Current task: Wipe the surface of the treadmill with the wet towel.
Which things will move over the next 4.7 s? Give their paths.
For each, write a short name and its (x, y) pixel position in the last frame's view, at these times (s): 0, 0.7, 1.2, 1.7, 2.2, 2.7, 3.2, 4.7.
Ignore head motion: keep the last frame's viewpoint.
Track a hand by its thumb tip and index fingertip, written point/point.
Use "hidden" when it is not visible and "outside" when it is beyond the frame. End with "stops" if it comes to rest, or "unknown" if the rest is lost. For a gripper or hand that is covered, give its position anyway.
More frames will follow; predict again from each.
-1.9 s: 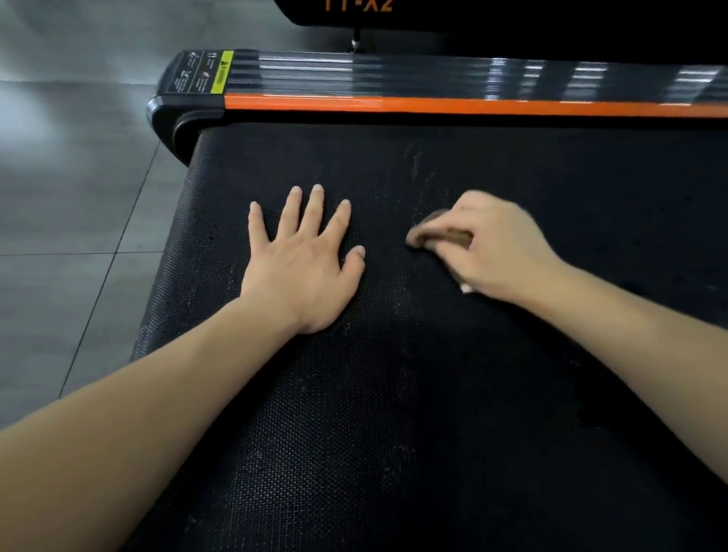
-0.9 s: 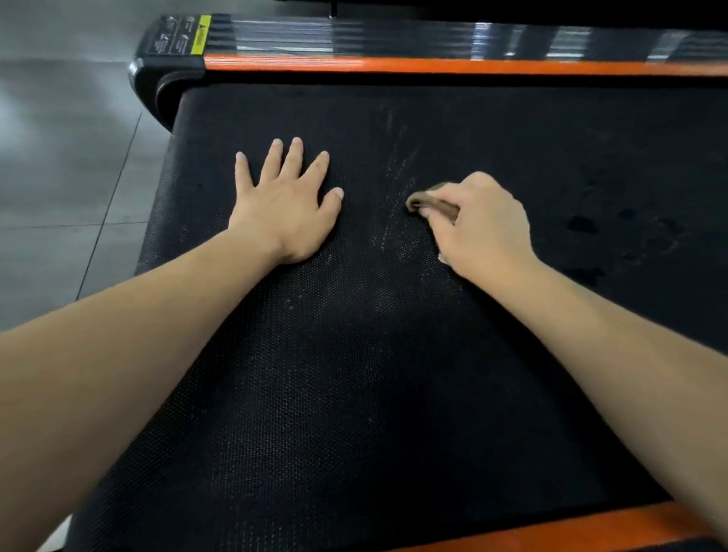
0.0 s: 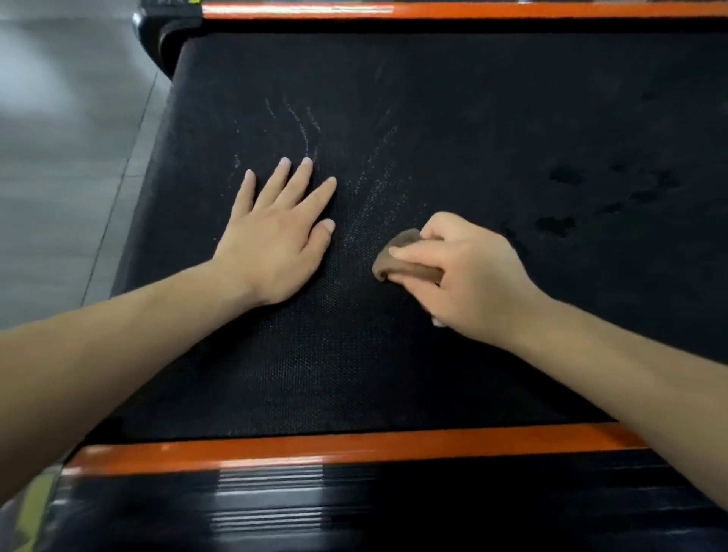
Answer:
brown wet towel: (409, 264) (364, 378) (385, 383) (438, 328) (436, 262) (459, 154) (455, 125) (435, 59)
left hand: (327, 218)/(328, 176) (323, 265)/(327, 216) (322, 270)/(323, 223) (360, 218)/(347, 174) (361, 216)/(349, 173) (366, 197)/(354, 155) (366, 196)/(355, 155) (396, 160)/(377, 120)
right hand: (397, 270)/(401, 265) (358, 380)/(339, 373) (379, 392)/(362, 376) (428, 341)/(415, 323) (426, 274)/(407, 272) (440, 151)/(432, 149) (443, 122)/(441, 121) (426, 58)/(426, 67)

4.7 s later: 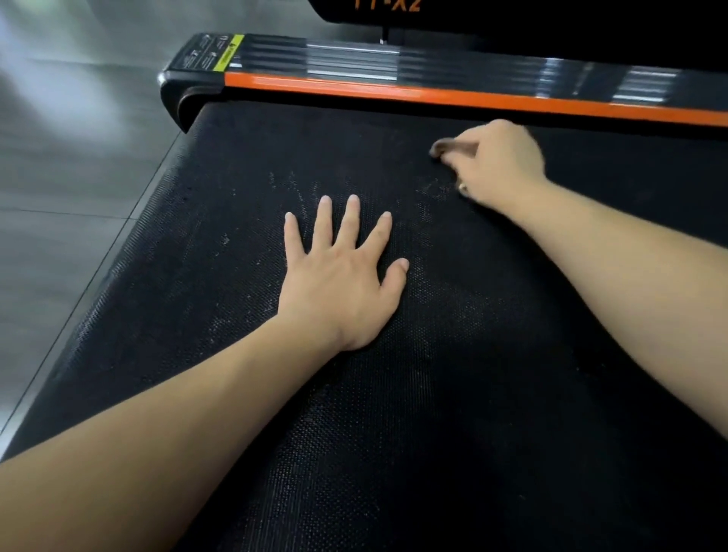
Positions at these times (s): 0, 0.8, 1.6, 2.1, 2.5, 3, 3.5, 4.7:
brown wet towel: (455, 149) (447, 119) (461, 120) (470, 147) (457, 188) (487, 193) (507, 218) (519, 370)
left hand: (402, 257)/(385, 208) (404, 256)/(386, 204) (403, 256)/(386, 204) (404, 255)/(386, 204) (404, 257)/(386, 206) (403, 258)/(384, 208) (402, 258)/(384, 210) (404, 362)/(393, 292)
right hand: (445, 147)/(444, 155) (434, 115)/(445, 130) (457, 119)/(465, 135) (459, 142)/(467, 164) (441, 186)/(447, 198) (475, 190)/(472, 193) (494, 209)/(488, 207) (503, 375)/(500, 356)

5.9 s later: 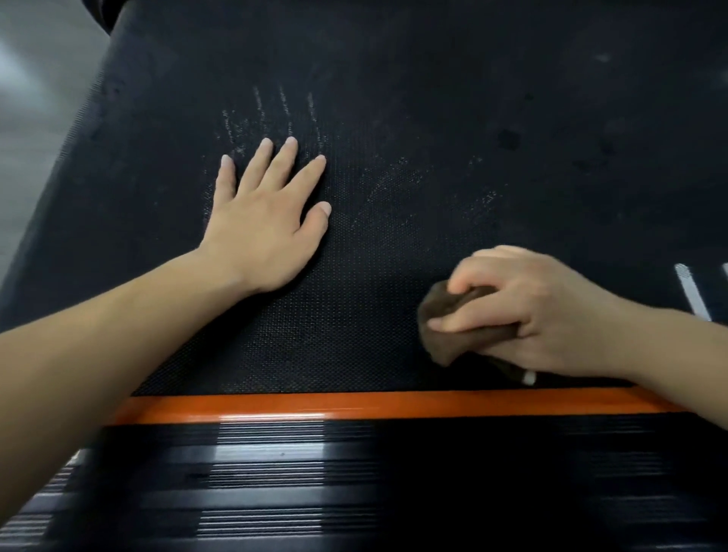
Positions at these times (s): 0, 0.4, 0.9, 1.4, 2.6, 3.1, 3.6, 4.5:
brown wet towel: (461, 330) (457, 313) (451, 235) (510, 126) (493, 58) (462, 48) (415, 51) outside
left hand: (322, 201)/(317, 156) (352, 194)/(334, 148) (365, 198)/(354, 151) (372, 174)/(364, 130) (389, 147)/(374, 106) (399, 115)/(379, 85) (410, 103)/(386, 67) (411, 101)/(393, 63)
right hand: (449, 335)/(428, 324) (457, 333)/(434, 319) (446, 245)/(425, 237) (497, 120)/(490, 109) (483, 56)/(479, 59) (452, 47)/(449, 49) (406, 49)/(403, 51) outside/(470, 3)

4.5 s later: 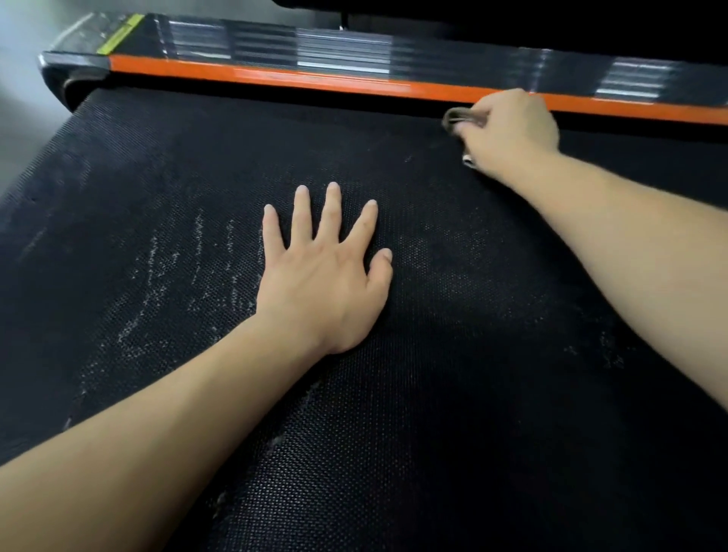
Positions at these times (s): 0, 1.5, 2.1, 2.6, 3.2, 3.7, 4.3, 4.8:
brown wet towel: (464, 121) (501, 289) (542, 329) outside outside outside (684, 399) (637, 378)
left hand: (383, 247)/(369, 195) (383, 250)/(366, 200) (415, 373)/(397, 296) (414, 406)/(396, 319) (410, 412)/(394, 323) (425, 411)/(406, 324) (483, 395)/(457, 314) (503, 352)/(483, 283)
right hand: (456, 122)/(465, 129) (485, 300)/(476, 282) (520, 331)/(507, 313) outside/(467, 538) outside outside (656, 397)/(634, 384) (612, 375)/(587, 367)

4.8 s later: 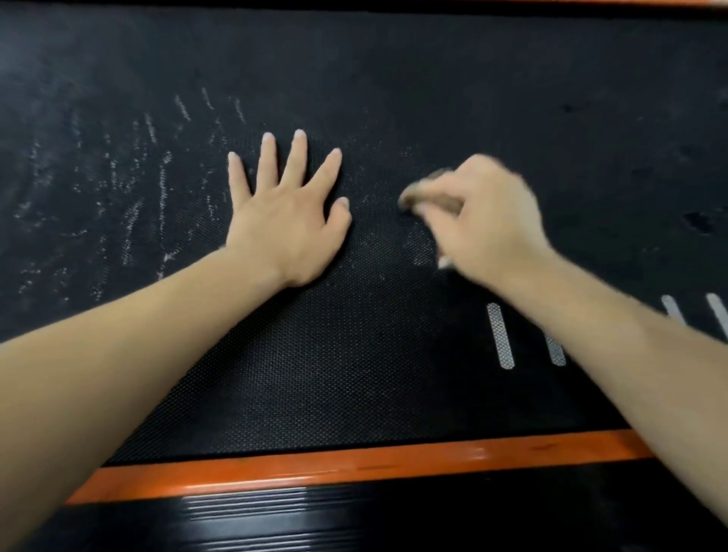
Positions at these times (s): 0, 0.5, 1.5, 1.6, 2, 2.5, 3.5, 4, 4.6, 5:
brown wet towel: (433, 199) (407, 199) (429, 68) (414, 74) (389, 40) (354, 36) (454, 90) (440, 274) (527, 360) (548, 387)
left hand: (342, 198)/(333, 150) (347, 201)/(333, 149) (343, 163)/(329, 115) (337, 137)/(318, 89) (332, 122)/(308, 78) (332, 121)/(307, 76) (330, 124)/(306, 80) (382, 229)/(368, 178) (378, 236)/(362, 183) (394, 250)/(372, 194)
right hand: (415, 200)/(402, 199) (395, 207)/(384, 197) (418, 63)/(414, 62) (400, 72)/(397, 67) (374, 33)/(379, 41) (333, 38)/(340, 34) (440, 83)/(445, 82) (432, 285)/(419, 268) (516, 367)/(489, 356) (545, 390)/(511, 390)

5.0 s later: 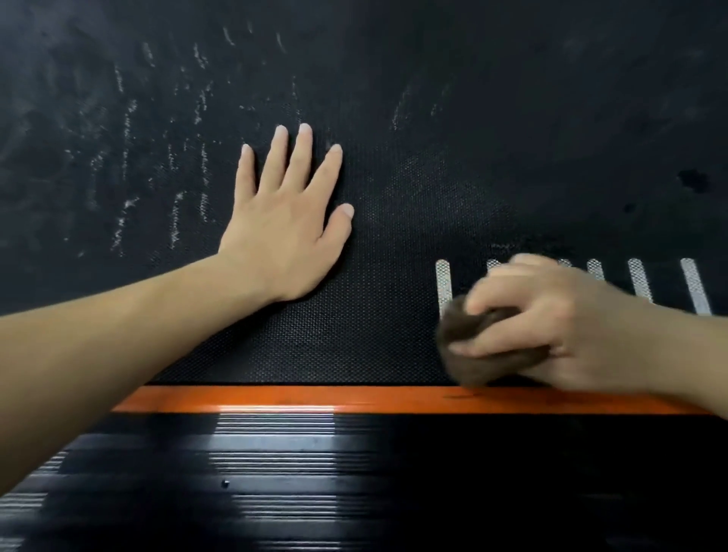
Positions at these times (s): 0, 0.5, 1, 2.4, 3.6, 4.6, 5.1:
brown wet towel: (483, 345) (453, 302) (472, 212) (445, 87) outside outside outside
left hand: (344, 202)/(329, 145) (346, 207)/(329, 148) (345, 216)/(334, 157) (384, 106)/(362, 59) (393, 74)/(364, 24) (394, 72)/(366, 22) (397, 74)/(371, 27)
right hand: (480, 347)/(449, 346) (422, 322)/(424, 282) (444, 217)/(442, 204) (418, 101)/(417, 98) outside outside outside

